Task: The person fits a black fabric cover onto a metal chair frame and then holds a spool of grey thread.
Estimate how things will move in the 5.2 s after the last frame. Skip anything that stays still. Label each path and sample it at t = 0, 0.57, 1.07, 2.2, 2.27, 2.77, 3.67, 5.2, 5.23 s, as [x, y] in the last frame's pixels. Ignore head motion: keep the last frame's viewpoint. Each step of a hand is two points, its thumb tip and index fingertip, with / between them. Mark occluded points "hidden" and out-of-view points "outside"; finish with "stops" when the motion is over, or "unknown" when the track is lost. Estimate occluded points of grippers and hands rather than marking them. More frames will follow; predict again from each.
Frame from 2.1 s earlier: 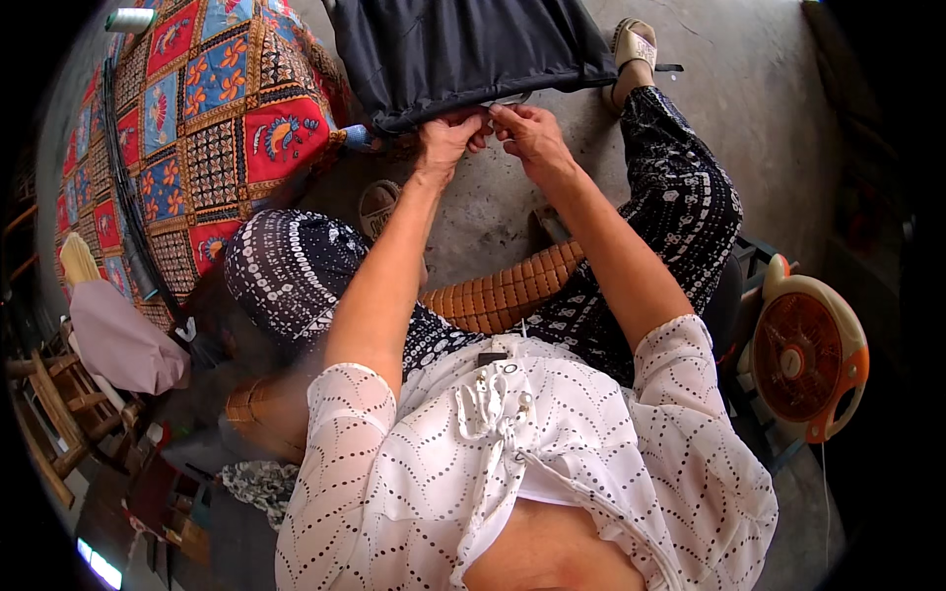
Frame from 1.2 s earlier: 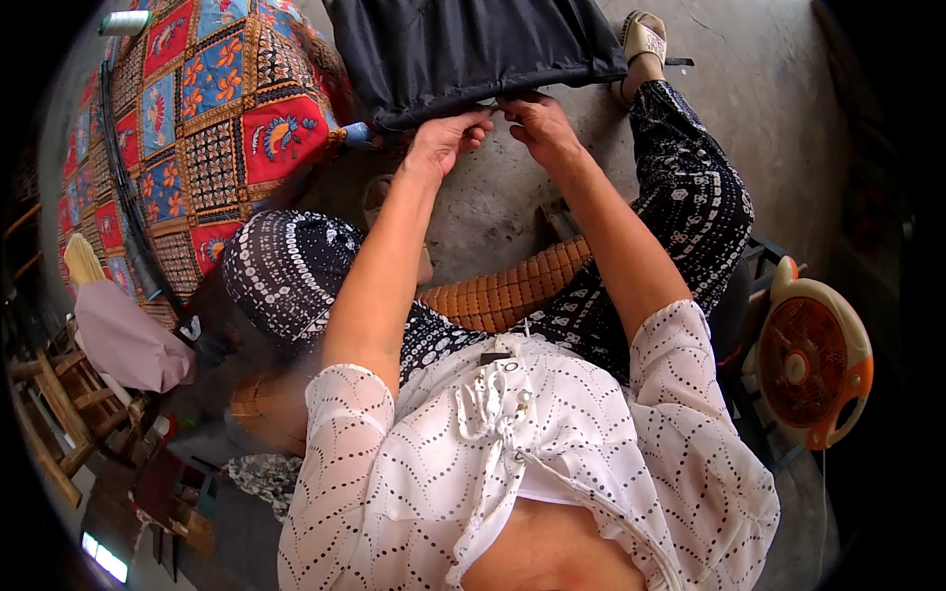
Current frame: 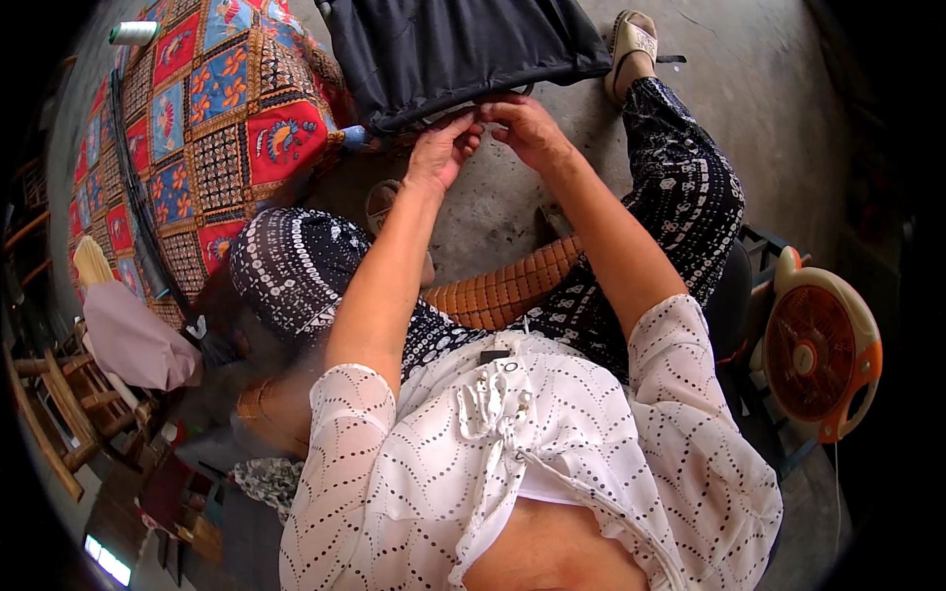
left hand: [471, 112]/[475, 114] [492, 120]/[497, 110] [492, 132]/[499, 121] [491, 103]/[488, 102] [489, 99]/[483, 99] [476, 95]/[476, 92] [485, 93]/[482, 91] stops
right hand: [488, 107]/[484, 105] [502, 109]/[499, 113] [502, 111]/[499, 116] [504, 96]/[494, 98] [504, 96]/[495, 97] [503, 93]/[496, 97] [504, 89]/[507, 94] [501, 95]/[498, 99] [502, 95]/[499, 99]

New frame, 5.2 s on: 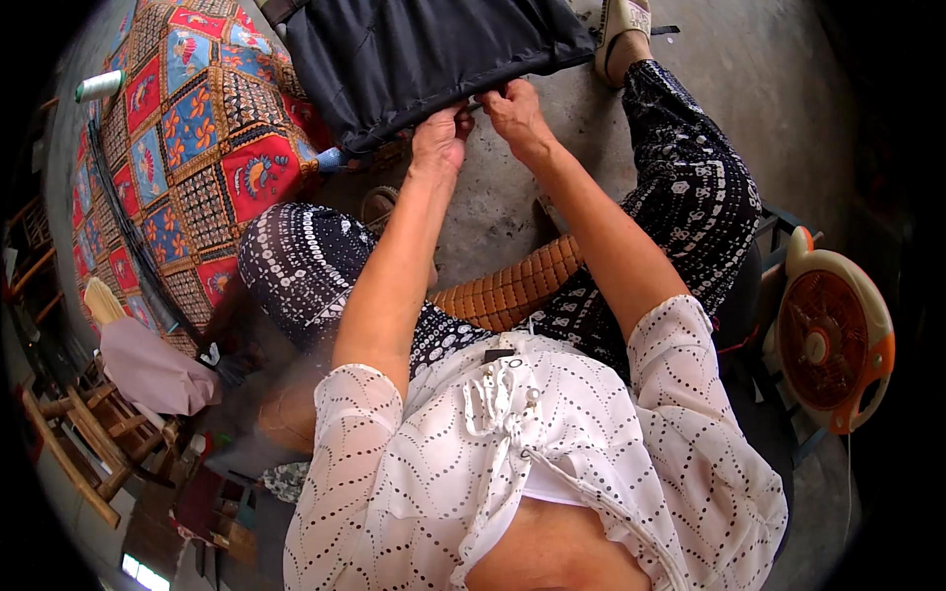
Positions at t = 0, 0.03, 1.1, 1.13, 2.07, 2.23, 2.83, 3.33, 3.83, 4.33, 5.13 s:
left hand: [466, 96]/[454, 90] [467, 96]/[455, 90] [466, 97]/[456, 88] [466, 97]/[457, 88] [482, 104]/[485, 101] [478, 111]/[480, 111] [461, 128]/[464, 124] [461, 107]/[463, 110] [464, 109]/[464, 111] [446, 126]/[443, 128] [452, 111]/[459, 112]
right hand: [482, 94]/[480, 98] [483, 94]/[481, 98] [494, 87]/[488, 85] [492, 88]/[487, 89] [499, 112]/[494, 115] [496, 113]/[493, 115] [472, 107]/[468, 111] [467, 112]/[468, 117] [495, 113]/[496, 113] [482, 97]/[477, 98] [464, 118]/[463, 123]

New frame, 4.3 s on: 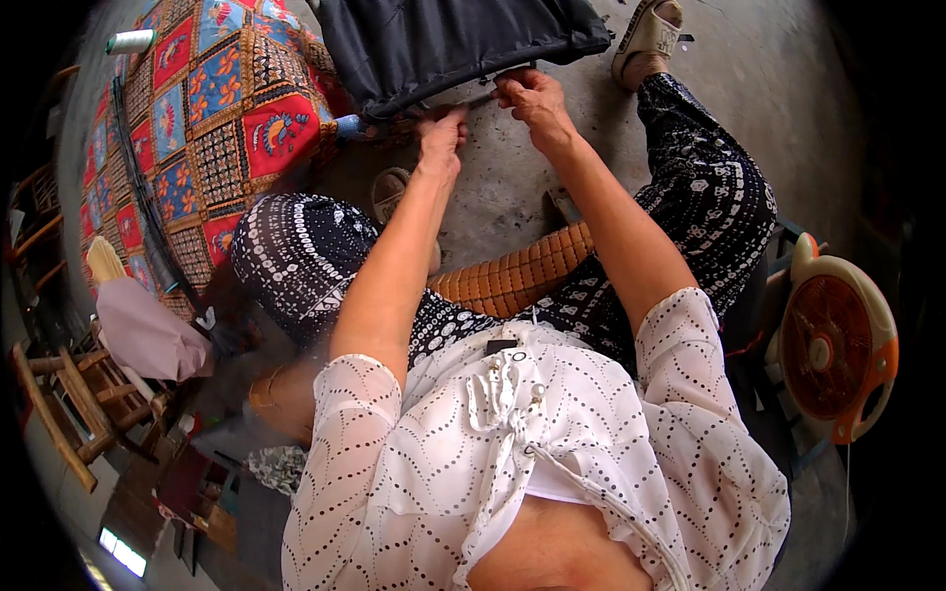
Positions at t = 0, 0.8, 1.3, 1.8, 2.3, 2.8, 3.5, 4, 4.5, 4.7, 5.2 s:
left hand: [465, 106]/[462, 108] [472, 89]/[479, 92] [479, 90]/[483, 90] [482, 92]/[485, 94] [484, 93]/[491, 96] [477, 94]/[480, 97] [478, 101]/[478, 104] [475, 94]/[473, 97] [475, 96]/[476, 95] [480, 98]/[482, 95] [484, 99]/[485, 96]
right hand: [502, 78]/[497, 80] [483, 96]/[482, 101] [479, 100]/[480, 105] [497, 93]/[497, 100] [470, 87]/[475, 96] [477, 84]/[467, 84] [481, 84]/[470, 87] [487, 89]/[485, 97] [489, 88]/[487, 98] stops

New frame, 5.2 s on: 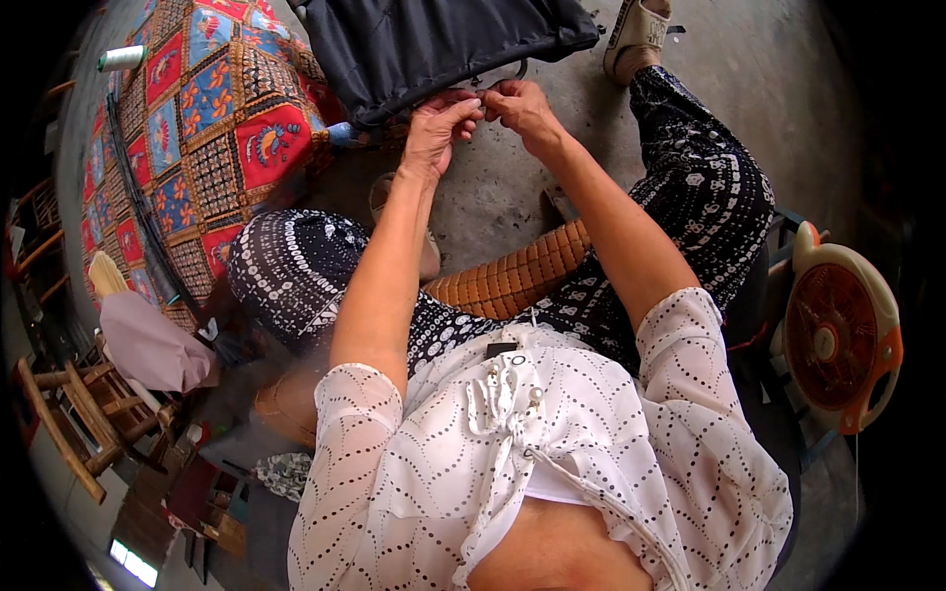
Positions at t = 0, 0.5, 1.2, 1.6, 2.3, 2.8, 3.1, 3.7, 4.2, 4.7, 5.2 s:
left hand: [474, 101]/[475, 98] [465, 98]/[469, 95] [462, 94]/[465, 99] [464, 95]/[464, 99] [455, 99]/[456, 99] [469, 100]/[462, 87] [464, 96]/[458, 89] stops
right hand: [481, 91]/[483, 105] [482, 90]/[484, 101] [479, 90]/[470, 92] [477, 88]/[473, 88] [483, 88]/[483, 90] [481, 87]/[480, 92] [479, 90]/[483, 98] [477, 92]/[474, 96] [470, 87]/[471, 95] stops

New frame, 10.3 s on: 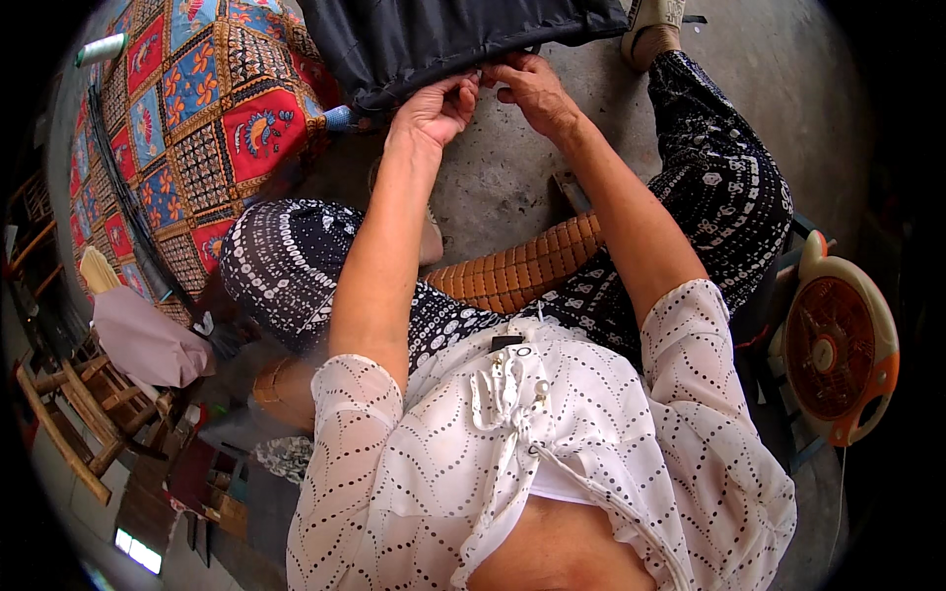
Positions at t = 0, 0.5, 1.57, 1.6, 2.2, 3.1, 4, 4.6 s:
metal folding chair with black fabric seat: [451, 24] [451, 24] outside outside [532, 30] [361, 44] outside outside
left hand: [463, 71]/[469, 72] [450, 71]/[449, 63] [379, 50]/[323, 49] [379, 47]/[328, 50] [328, 2]/[312, 15] [636, 211]/[666, 178] [453, 35]/[466, 44] [541, 78]/[537, 81]
right hand: [490, 71]/[482, 70] [504, 53]/[500, 53] [538, 28]/[532, 28] [555, 33]/[549, 33] [620, 54]/[606, 76] [760, 208]/[733, 153] [813, 78]/[796, 83] [644, 25]/[634, 34]

